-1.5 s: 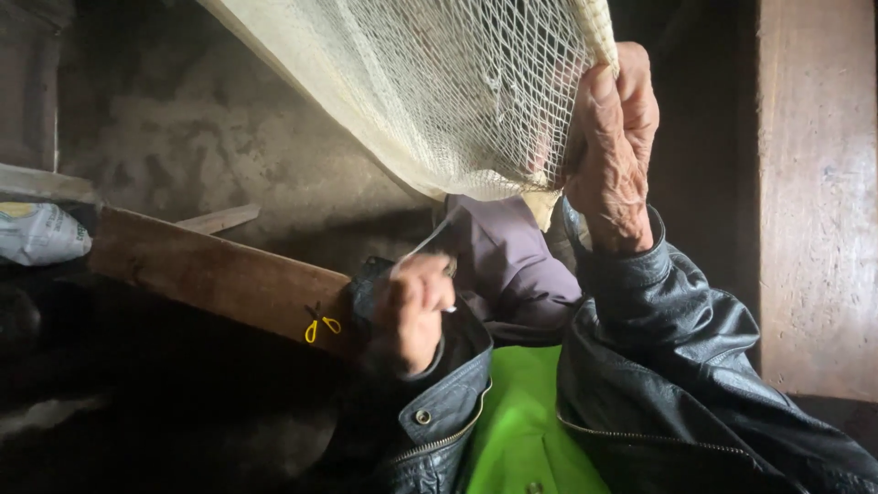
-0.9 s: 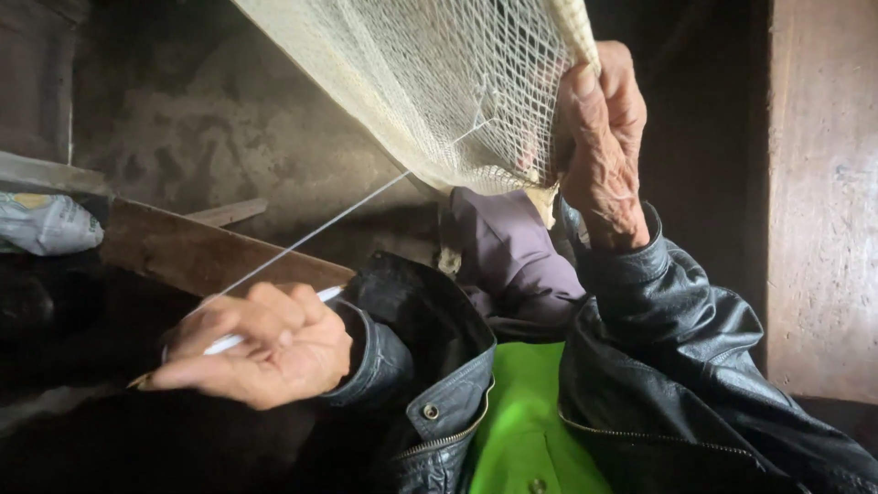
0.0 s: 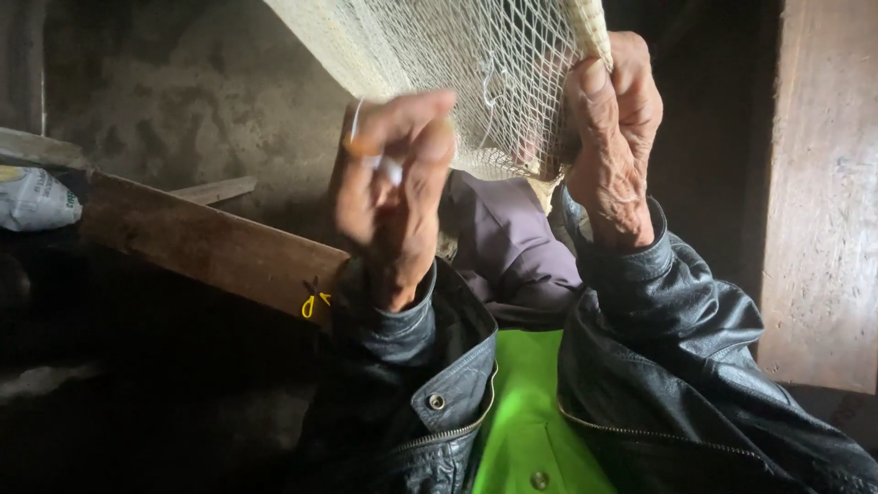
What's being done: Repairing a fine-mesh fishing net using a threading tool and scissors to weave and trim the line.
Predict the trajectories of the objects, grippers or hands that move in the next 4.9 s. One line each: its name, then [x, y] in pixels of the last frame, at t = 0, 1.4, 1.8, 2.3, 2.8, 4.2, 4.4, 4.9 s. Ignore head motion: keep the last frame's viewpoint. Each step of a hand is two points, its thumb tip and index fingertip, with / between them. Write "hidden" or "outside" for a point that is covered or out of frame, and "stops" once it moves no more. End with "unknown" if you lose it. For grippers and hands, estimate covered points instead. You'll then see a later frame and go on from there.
white fine-mesh fishing net: [466, 75] [462, 54] [469, 61] [475, 60] [468, 59] [451, 58] [442, 68] [430, 86]
orange netting needle wound with white line: [377, 162] [419, 158] [364, 159] [363, 159] [362, 184] [349, 193] [334, 213] [306, 245]
left hand: [402, 246]/[384, 148] [448, 195]/[424, 130] [445, 126]/[427, 103] [434, 121]/[426, 108] [405, 166]/[401, 131] [390, 133]/[383, 140] [352, 161]/[347, 163] [317, 190]/[313, 195]
right hand: [594, 70]/[584, 89] [598, 77]/[584, 83] [605, 76]/[591, 82] [617, 70]/[604, 81] [600, 72]/[593, 81] [602, 71]/[586, 67] [611, 74]/[595, 71] [625, 52]/[609, 54]

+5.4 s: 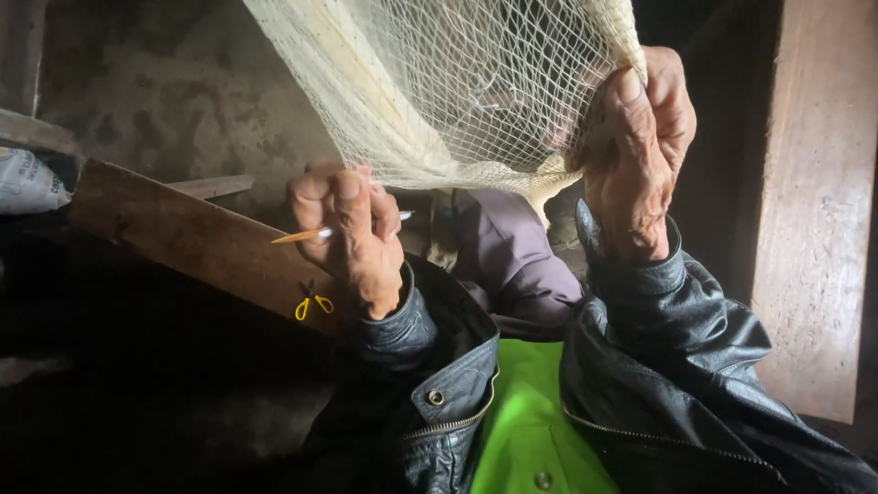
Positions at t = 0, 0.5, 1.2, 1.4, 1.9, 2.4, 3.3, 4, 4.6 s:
white fine-mesh fishing net: [460, 89] [437, 95] [453, 87] [443, 88] [452, 83] [462, 81] [476, 77] [480, 79] [492, 70]
orange netting needle wound with white line: [336, 229] [346, 234] [362, 237] [367, 233] [405, 229] [480, 266] [582, 317] [583, 299] [582, 288]
left hand: [350, 182]/[354, 188] [365, 185]/[371, 200] [386, 192]/[383, 200] [389, 188]/[387, 195] [372, 214]/[419, 206] [469, 196]/[463, 178] [580, 331]/[596, 318] [592, 313]/[595, 293] [588, 300]/[585, 290]
right hand: [624, 77]/[609, 98] [557, 109]/[571, 112] [577, 85]/[579, 91] [569, 104]/[573, 115] [561, 106]/[555, 113] [535, 133]/[537, 135] [552, 114]/[549, 125] [529, 156]/[626, 85] [549, 158]/[642, 105]

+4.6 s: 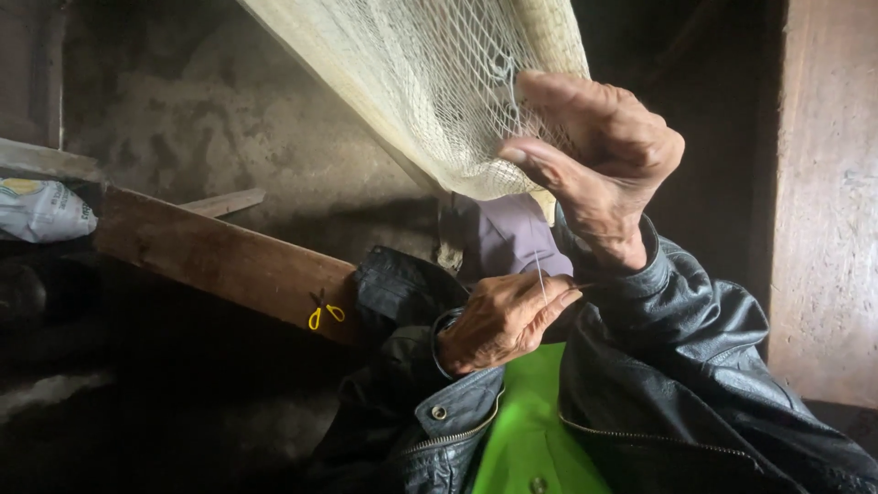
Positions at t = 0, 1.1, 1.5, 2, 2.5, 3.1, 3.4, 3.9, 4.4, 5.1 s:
white fine-mesh fishing net: [439, 82] [445, 95] [442, 101] [471, 94] [481, 96] [471, 80] [424, 46] outside outside outside
orange netting needle wound with white line: [568, 287] [550, 280] [517, 243] [517, 235] [516, 218] [525, 211] [530, 207] [538, 201] [534, 210] [529, 224]
small yellow-handled scissors: [324, 309] [324, 309] [324, 309] [324, 309] [324, 309] [321, 301] [333, 303] [333, 306] [328, 313] [405, 271]
left hand: [575, 299]/[571, 289] [555, 293]/[560, 281] [520, 272]/[541, 276] [376, 300]/[359, 296] [349, 311]/[327, 303] [342, 318]/[323, 299] [335, 315]/[330, 290] [334, 297]/[312, 284] [342, 318]/[317, 291] [405, 252]/[386, 226]
right hand: [512, 163]/[587, 108] [543, 108]/[545, 107] [566, 96]/[569, 94] [590, 106]/[598, 102] [639, 198]/[599, 92] [610, 140]/[595, 100] [570, 108]/[562, 111] [583, 80]/[574, 70] [590, 85]/[577, 88] [547, 125]/[535, 123]

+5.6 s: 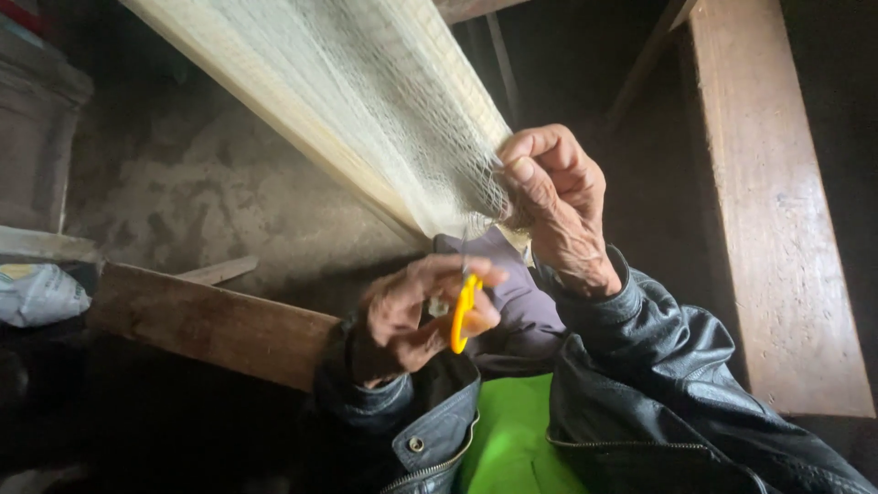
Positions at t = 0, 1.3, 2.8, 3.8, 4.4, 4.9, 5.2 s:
white fine-mesh fishing net: [370, 96] [381, 108] [389, 117] stops
small yellow-handled scissors: [465, 291] [469, 223] [473, 186] [477, 183] [468, 181] stops
left hand: [485, 325]/[486, 265] [479, 273]/[498, 210] [471, 233]/[479, 190] [470, 235]/[474, 188] [460, 226]/[468, 187] [458, 221]/[468, 184] [479, 235]/[471, 183]
right hand: [515, 157]/[507, 158] [511, 164]/[508, 157] [504, 161]/[499, 158] [499, 165]/[495, 159] [496, 163]/[493, 158] [496, 162]/[490, 161] [496, 168]/[493, 167]

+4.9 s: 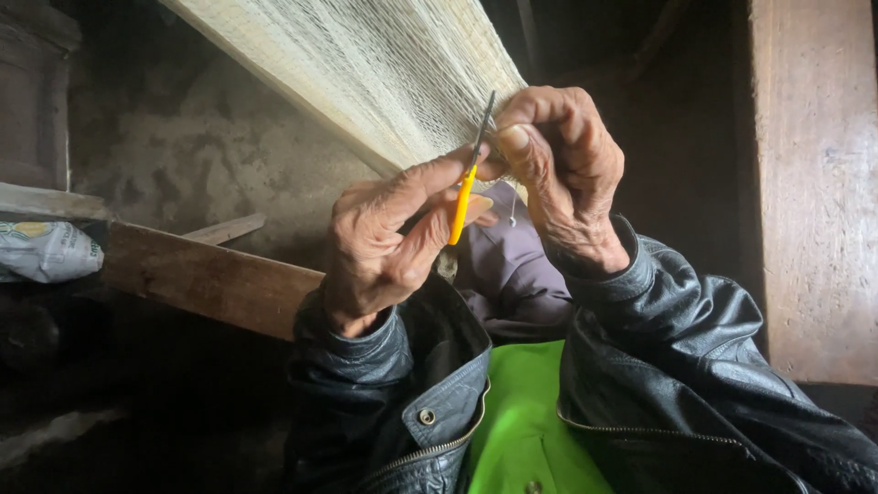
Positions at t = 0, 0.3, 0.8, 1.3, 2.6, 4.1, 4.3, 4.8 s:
small yellow-handled scissors: [471, 173] [472, 181] [474, 186] [473, 189] [490, 258] [497, 237] stops
left hand: [462, 203]/[475, 158] [488, 218]/[479, 158] [466, 208]/[475, 163] [461, 211]/[468, 161] [493, 282]/[510, 234] [500, 279]/[512, 220] [498, 279]/[511, 218] [493, 298]/[520, 226]
right hand: [510, 131]/[502, 128] [509, 138]/[506, 136] [507, 145]/[501, 140] [506, 149]/[506, 141] [549, 130]/[550, 123] [537, 148]/[528, 143] [540, 151]/[532, 146] [545, 152]/[535, 143]

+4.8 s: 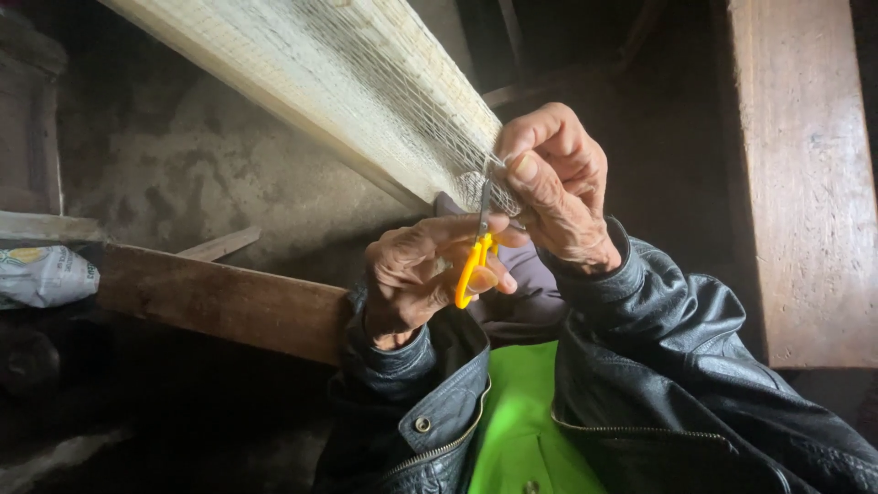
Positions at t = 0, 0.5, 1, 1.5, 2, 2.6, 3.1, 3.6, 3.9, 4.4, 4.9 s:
small yellow-handled scissors: [481, 242] [485, 224] [483, 215] [481, 212] [480, 209] [480, 210] [483, 226] [478, 218] [476, 225] stops
left hand: [479, 299]/[502, 226] [495, 267]/[502, 211] [489, 245]/[494, 197] [486, 240]/[487, 194] [483, 236]/[485, 190] [473, 226]/[481, 186] [470, 241]/[486, 204] [472, 234]/[476, 194] [475, 238]/[475, 201] [462, 236]/[473, 202] [464, 233]/[476, 195]
right hand: [524, 151]/[515, 142] [529, 146]/[520, 143] [527, 140]/[518, 137] [524, 142]/[518, 136] [523, 146]/[515, 143] [519, 150]/[514, 145] [514, 165]/[499, 182] [508, 168]/[500, 169] [505, 175]/[497, 184] [505, 182]/[497, 182] [511, 185]/[500, 186]

